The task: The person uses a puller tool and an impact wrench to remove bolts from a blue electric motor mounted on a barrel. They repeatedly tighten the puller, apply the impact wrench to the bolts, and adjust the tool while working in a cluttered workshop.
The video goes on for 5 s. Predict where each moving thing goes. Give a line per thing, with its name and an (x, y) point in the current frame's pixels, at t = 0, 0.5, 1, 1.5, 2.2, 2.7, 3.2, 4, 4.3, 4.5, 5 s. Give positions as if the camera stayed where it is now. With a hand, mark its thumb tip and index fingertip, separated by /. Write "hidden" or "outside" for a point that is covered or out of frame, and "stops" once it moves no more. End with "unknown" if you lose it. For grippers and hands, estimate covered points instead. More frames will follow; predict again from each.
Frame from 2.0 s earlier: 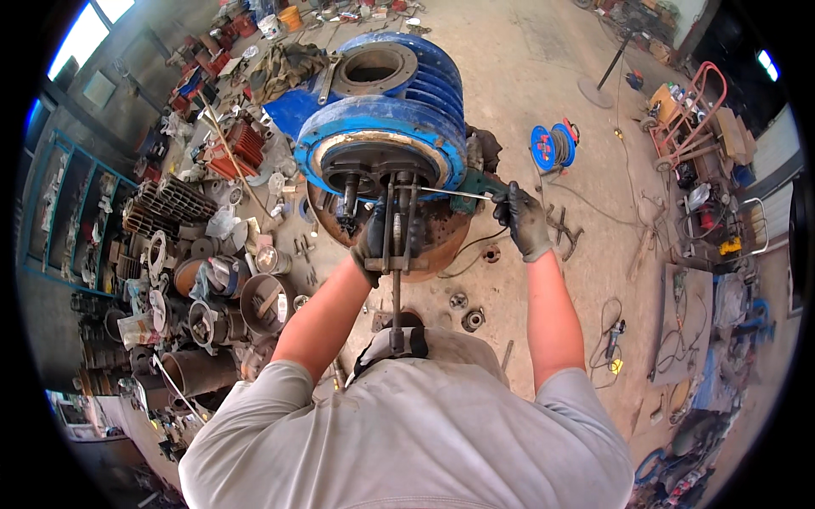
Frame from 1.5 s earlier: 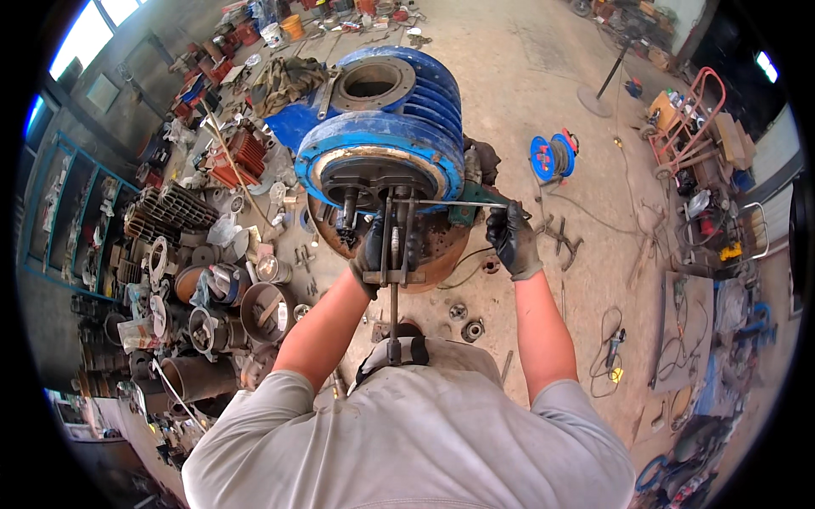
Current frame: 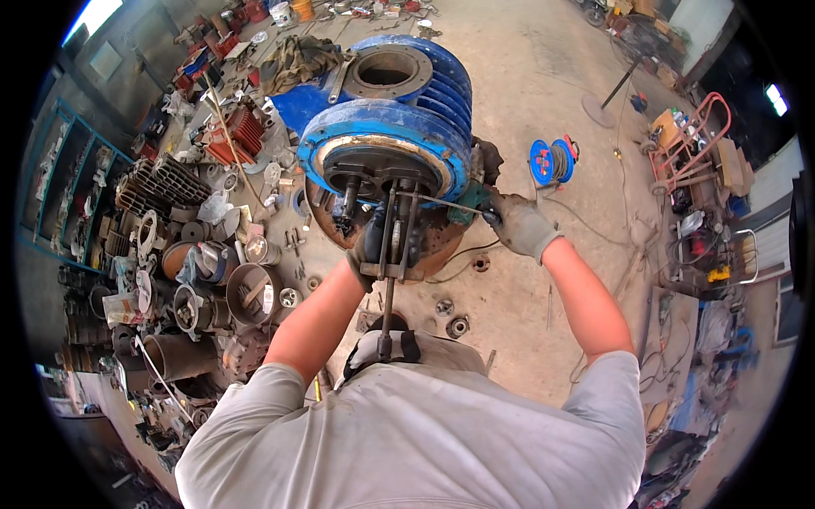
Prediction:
long silver hex key: (451, 204) (456, 197) (457, 198) (450, 203) (455, 203) (414, 65) (377, 68) stops
steel puller with long threaded screw: (391, 262) (397, 260) (402, 262) (394, 260) (404, 262) (411, 262) (418, 265) (399, 268) (393, 269) stops
left hand: (389, 200)/(415, 210) (388, 198)/(419, 210) (390, 196)/(423, 208) (388, 198)/(422, 211) (389, 200)/(426, 213) (394, 218)/(438, 229) (379, 239)/(415, 251) (378, 293)/(400, 302) (397, 288)/(407, 293) (399, 285)/(409, 295) (390, 287)/(408, 299)
right hand: (486, 217)/(486, 198) (499, 200)/(495, 192) (493, 204)/(492, 196) (483, 202)/(482, 216) (488, 205)/(489, 218) (459, 93)/(462, 82) (451, 155)/(457, 148) (386, 346)/(385, 341) (377, 348)/(378, 340) (382, 352)/(377, 344) (376, 341)/(371, 338)

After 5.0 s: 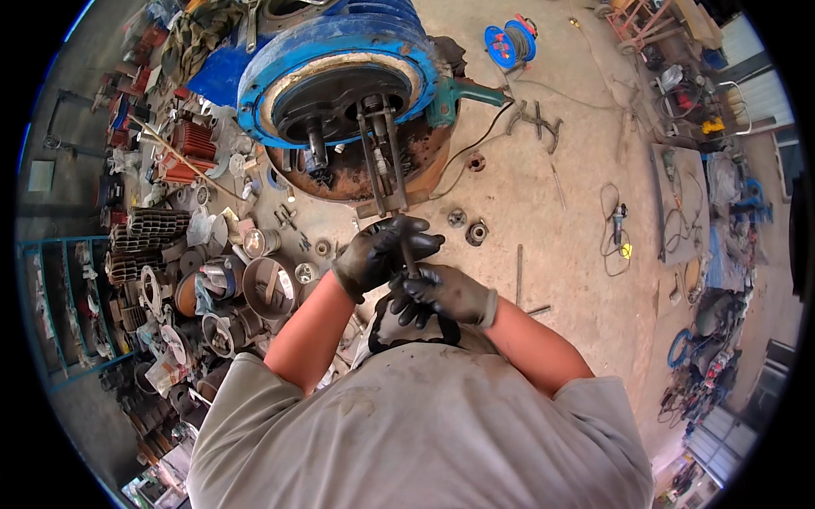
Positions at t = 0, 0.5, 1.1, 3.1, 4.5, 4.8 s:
left hand: (399, 220)/(422, 224) (410, 211)/(425, 210) (413, 212)/(421, 221) (386, 172)/(409, 145) (360, 132)/(410, 143) (363, 132)/(410, 139)
right hand: (407, 284)/(401, 283) (417, 285)/(395, 300) (419, 290)/(399, 299) (426, 274)/(404, 286) (434, 280)/(426, 262) (430, 283)/(431, 266)

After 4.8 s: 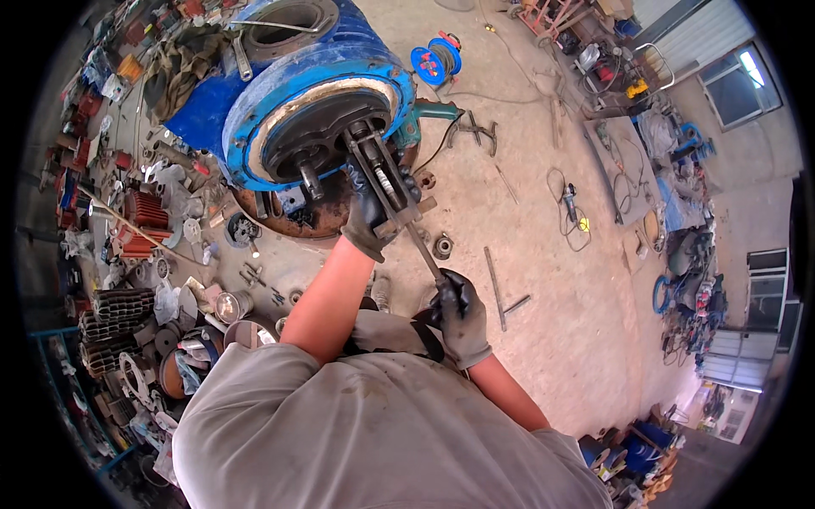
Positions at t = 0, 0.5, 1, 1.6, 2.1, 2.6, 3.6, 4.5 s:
long silver hex key: (275, 24) (275, 24) (275, 24) (275, 24) (275, 24) (275, 24) (275, 24) (446, 132)
left hand: (351, 159)/(397, 159) (348, 158)/(398, 159) (351, 157)/(398, 155) (354, 161)/(402, 162) (356, 158)/(405, 156) (352, 159)/(400, 162) (361, 160)/(408, 151) (347, 225)/(380, 222)
right hand: (448, 287)/(441, 274) (447, 284)/(437, 273) (443, 280)/(429, 276) (452, 273)/(424, 284) (448, 279)/(444, 267) (452, 275)/(431, 270) (387, 149)/(403, 95) (480, 144)/(477, 140)

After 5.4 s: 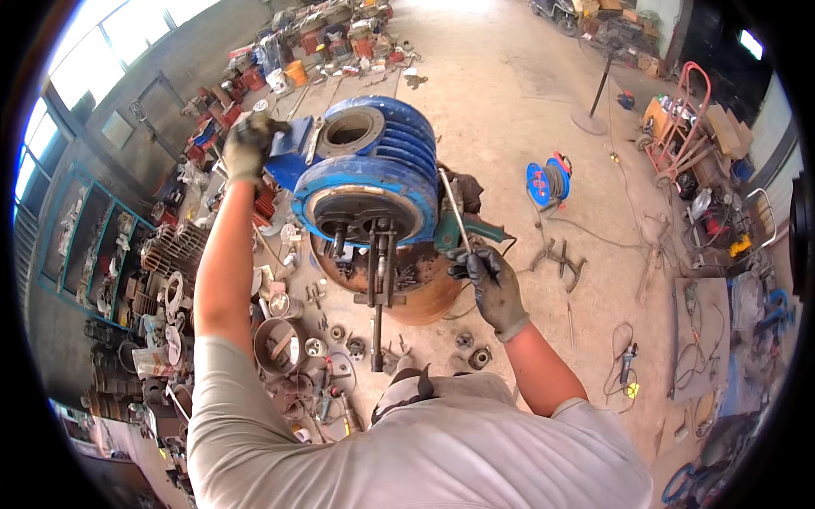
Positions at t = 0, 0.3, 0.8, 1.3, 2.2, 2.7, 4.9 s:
long silver hex key: (455, 213) (374, 228) hidden hidden hidden hidden hidden
dirty olive-green rag: (259, 132) (254, 240) (210, 361) (191, 446) (147, 441) (179, 473) (202, 461)
left hand: (259, 131)/(256, 118) (239, 237)/(239, 220) (215, 366)/(202, 349) (195, 460)/(180, 452) (149, 450)/(141, 439) (175, 491)/(165, 480) (201, 476)/(194, 464)
right hand: (472, 262)/(461, 261) (391, 253)/(380, 241) (196, 374)/(179, 332) (156, 426)/(157, 413) (166, 488)/(163, 480) (173, 464)/(170, 462) (190, 477)/(182, 458)

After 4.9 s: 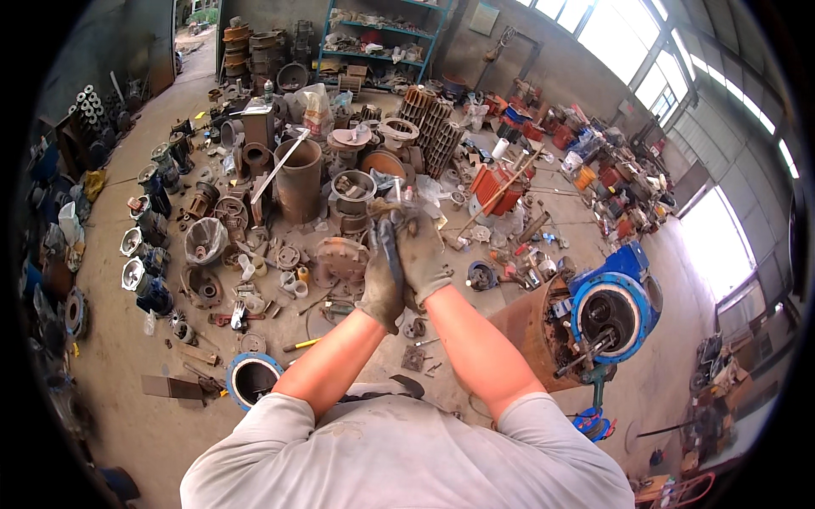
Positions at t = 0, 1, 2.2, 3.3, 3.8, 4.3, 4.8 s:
long silver hex key: hidden hidden (572, 314) (614, 421) (586, 427) (599, 380) (604, 363)
dirty olive-green rag: (397, 229) (423, 248) (556, 272) (655, 232) (630, 221) (640, 245) (640, 245)
left hand: (384, 229)/(382, 214) (447, 246)/(452, 232) (575, 248)/(576, 257) (659, 245)/(660, 214) (632, 223)/(641, 214) (541, 310)/(537, 316) (541, 336)/(538, 343)
right hand: (393, 216)/(401, 202) (431, 292)/(431, 279) (570, 331)/(567, 332) (607, 445)/(596, 438) (578, 444)/(574, 436) (590, 403)/(590, 399) (605, 388)/(606, 384)

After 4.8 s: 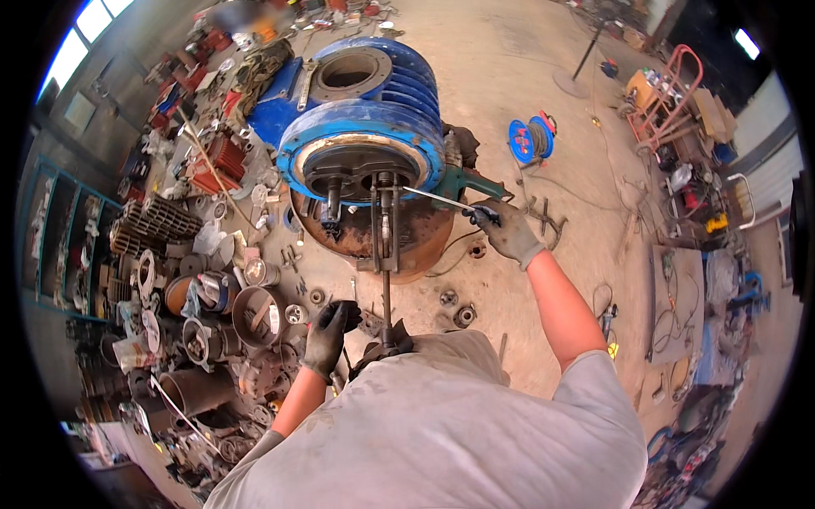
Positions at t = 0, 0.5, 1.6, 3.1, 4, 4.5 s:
long silver hex key: (439, 199) (440, 192) (437, 185) (416, 59) (329, 74) (329, 74)
left hand: (343, 307)/(354, 305) (351, 336)/(361, 331) (388, 324)/(401, 326) (393, 310)/(403, 310) (320, 414)/(326, 411) (293, 379)/(300, 375)
right hand: (480, 218)/(476, 207) (480, 202)/(474, 189) (470, 184)/(473, 171) (426, 77)/(433, 82) (478, 138)/(478, 104) (470, 193)/(482, 160)

